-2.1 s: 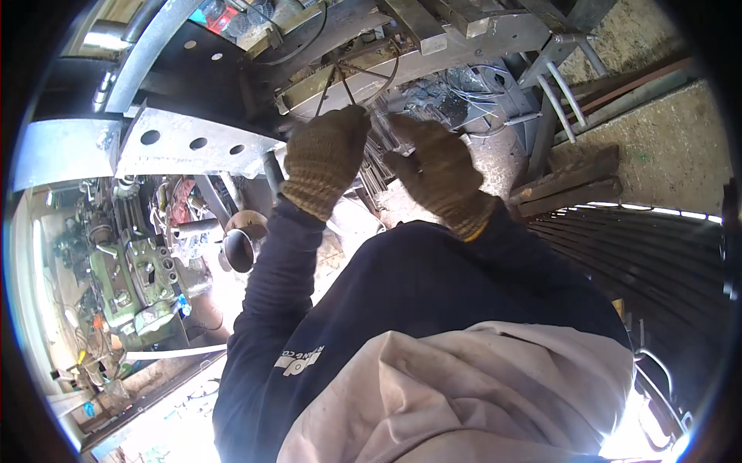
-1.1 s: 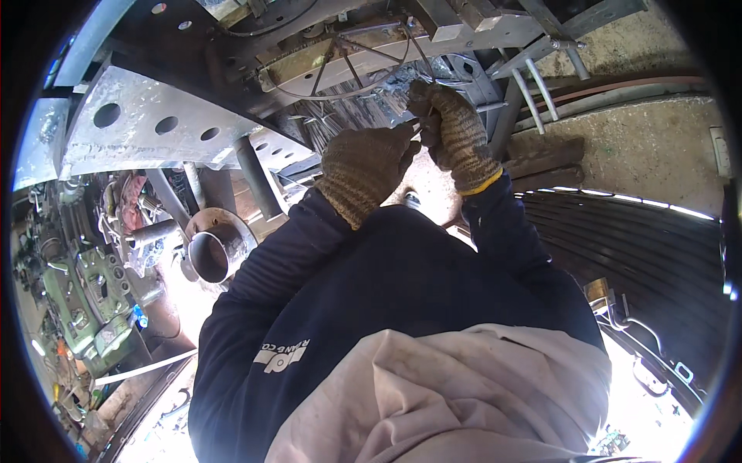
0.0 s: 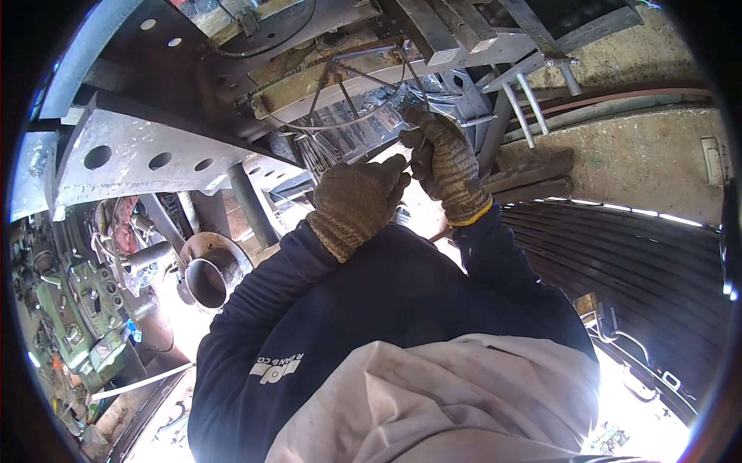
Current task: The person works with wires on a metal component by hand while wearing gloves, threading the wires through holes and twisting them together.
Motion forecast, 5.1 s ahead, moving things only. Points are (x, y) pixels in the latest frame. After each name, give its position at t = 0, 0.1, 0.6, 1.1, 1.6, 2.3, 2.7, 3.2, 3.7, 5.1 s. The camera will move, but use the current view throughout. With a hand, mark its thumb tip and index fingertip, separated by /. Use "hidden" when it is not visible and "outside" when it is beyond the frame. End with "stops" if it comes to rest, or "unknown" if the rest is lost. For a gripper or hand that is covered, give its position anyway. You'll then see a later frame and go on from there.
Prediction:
thin metal rod: (424, 102) (424, 102) (408, 86) (407, 87) (400, 100) (393, 95) (398, 83) (394, 88) (401, 100) (392, 94)
left hand: (406, 180)/(398, 165) (405, 180)/(399, 161) (357, 168)/(367, 148) (364, 152)/(368, 123) (372, 135)/(373, 119) (357, 128)/(358, 116) (377, 115)/(368, 110) (384, 120)/(365, 108) (377, 140)/(360, 132) (376, 116)/(365, 113)
right hand: (431, 117)/(409, 119) (432, 116)/(409, 119) (424, 91)/(381, 81) (426, 74)/(376, 76) (417, 76)/(371, 74) (397, 99)/(365, 91) (404, 88)/(364, 92) (374, 102)/(356, 101) (388, 117)/(376, 124) (361, 126)/(362, 106)

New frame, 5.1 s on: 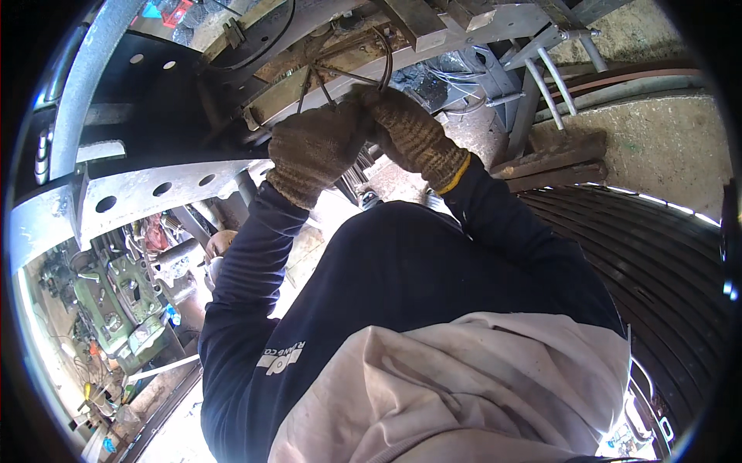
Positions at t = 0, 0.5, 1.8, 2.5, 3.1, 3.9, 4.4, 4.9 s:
thin metal rod: (383, 88) (375, 88) (376, 97) (383, 81) (384, 75) (381, 71) (373, 96) (406, 91)
left hand: (364, 115)/(354, 112) (359, 115)/(352, 113) (352, 123)/(350, 118) (374, 113)/(357, 107) (375, 107)/(357, 104) (374, 109)/(361, 105) (372, 131)/(359, 88) (371, 146)/(367, 131)
right hand: (355, 124)/(355, 102) (350, 113)/(346, 98) (347, 106)/(339, 112) (373, 91)/(357, 94) (368, 98)/(357, 92) (375, 94)/(370, 78) (395, 126)/(380, 117) (392, 102)/(374, 98)

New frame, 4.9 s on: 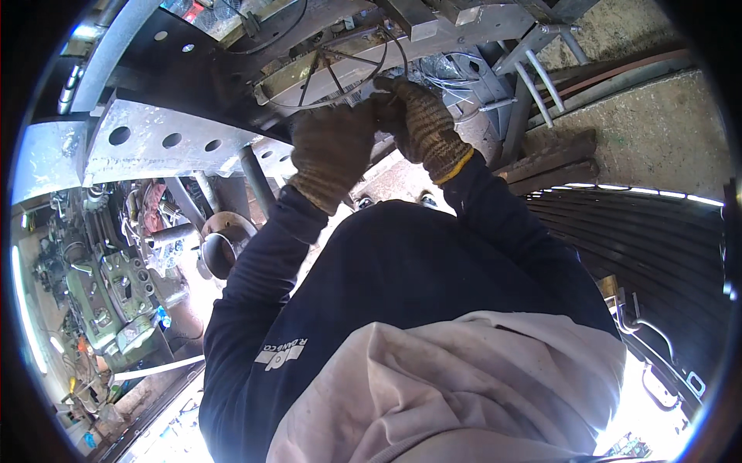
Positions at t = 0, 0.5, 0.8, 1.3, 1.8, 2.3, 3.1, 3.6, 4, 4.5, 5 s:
thin metal rod: (403, 74) (376, 75) (377, 82) (363, 85) (359, 86) (366, 84) (381, 62) (359, 76) (382, 60) stops
left hand: (371, 120)/(367, 107) (361, 100)/(341, 107) (362, 102)/(340, 109) (350, 99)/(326, 107) (343, 97)/(319, 101) (356, 99)/(331, 108) (369, 90)/(351, 90) (363, 86)/(347, 90) (380, 86)/(361, 83) (382, 88)/(369, 87) (379, 88)/(363, 92)
right hand: (391, 85)/(374, 82) (384, 65)/(371, 79) (385, 67)/(372, 82) (372, 77)/(367, 87) (361, 78)/(349, 83) (367, 77)/(351, 86) (365, 68)/(356, 80) (366, 66)/(355, 78) (374, 70)/(361, 75) (367, 89)/(367, 80) (374, 70)/(366, 82)

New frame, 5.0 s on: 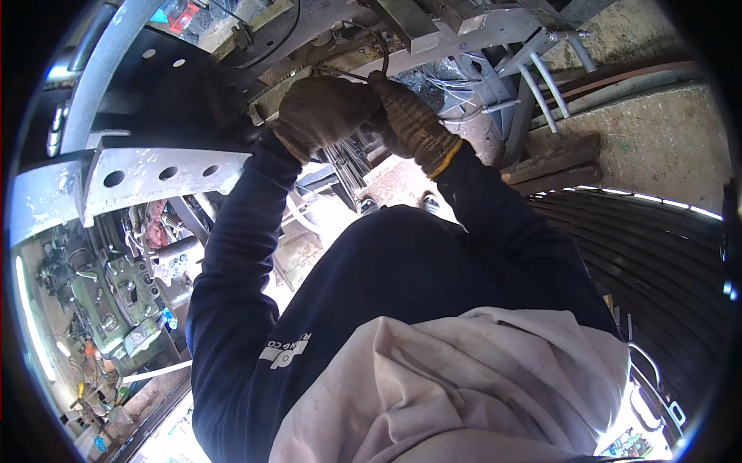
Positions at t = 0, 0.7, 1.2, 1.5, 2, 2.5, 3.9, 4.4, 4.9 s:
thin metal rod: (381, 73) (279, 88) (228, 227) (206, 262) (174, 314) hidden hidden hidden hidden
thin metal rod: hidden hidden hidden hidden hidden hidden (202, 283) (296, 180) (408, 97)
left hand: (377, 106)/(360, 109) (210, 176)/(266, 170) (245, 310)/(244, 273) (241, 308)/(243, 288) (192, 315)/(189, 304) (156, 210)/(149, 205) (235, 303)/(225, 288) (343, 222)/(345, 204) (329, 98)/(321, 80)
right hand: (370, 84)/(363, 96) (403, 62)/(382, 67) (286, 152)/(275, 153) (274, 190)/(264, 195) (333, 223)/(333, 220) (362, 231)/(363, 223) (383, 225)/(373, 213) (346, 233)/(332, 207) (432, 135)/(419, 123)

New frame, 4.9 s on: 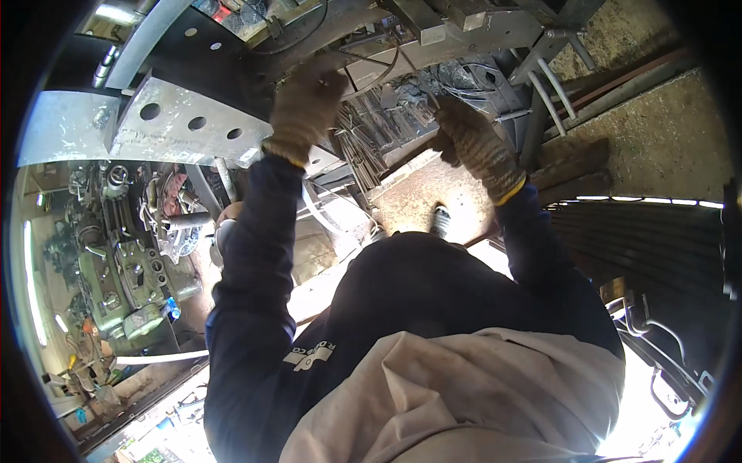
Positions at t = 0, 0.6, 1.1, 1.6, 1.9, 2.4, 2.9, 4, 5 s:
thin metal rod: (420, 81) (426, 76) (431, 75) (433, 76) (437, 78) (435, 77) (429, 80) (404, 68) (405, 54)
left hand: (349, 75)/(343, 62) (324, 58)/(316, 57) (322, 59)/(316, 59) (321, 63)/(316, 64) (320, 62)/(316, 63) (321, 63)/(317, 63) (321, 60)/(319, 57) (321, 62)/(317, 61) (323, 66)/(320, 66)
right hand: (440, 114)/(430, 106) (438, 104)/(438, 109) (448, 101)/(444, 100) (455, 105)/(451, 101) (456, 105)/(452, 104) (452, 107)/(450, 103) (443, 108)/(439, 105) (400, 90)/(387, 104) (401, 69)/(388, 75)

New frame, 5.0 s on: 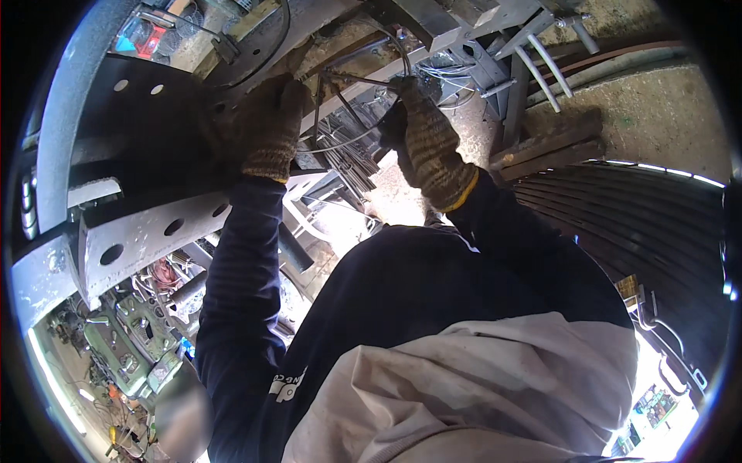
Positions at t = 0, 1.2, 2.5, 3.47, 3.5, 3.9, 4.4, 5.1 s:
thin metal rod: (405, 63) (394, 48) (451, 100) (419, 78) (419, 77) (418, 75) (403, 80) (405, 93)
left hand: (300, 88)/(294, 86) (285, 85)/(276, 77) (450, 188)/(431, 167) (425, 190)/(415, 186) (427, 190)/(416, 186) (426, 191)/(419, 184) (357, 184)/(361, 173) (387, 147)/(399, 113)
right hand: (404, 85)/(385, 91) (385, 76)/(378, 79) (450, 116)/(437, 119) (421, 84)/(402, 91) (422, 84)/(404, 90) (428, 73)/(391, 84) (417, 75)/(370, 86) (419, 51)/(367, 67)

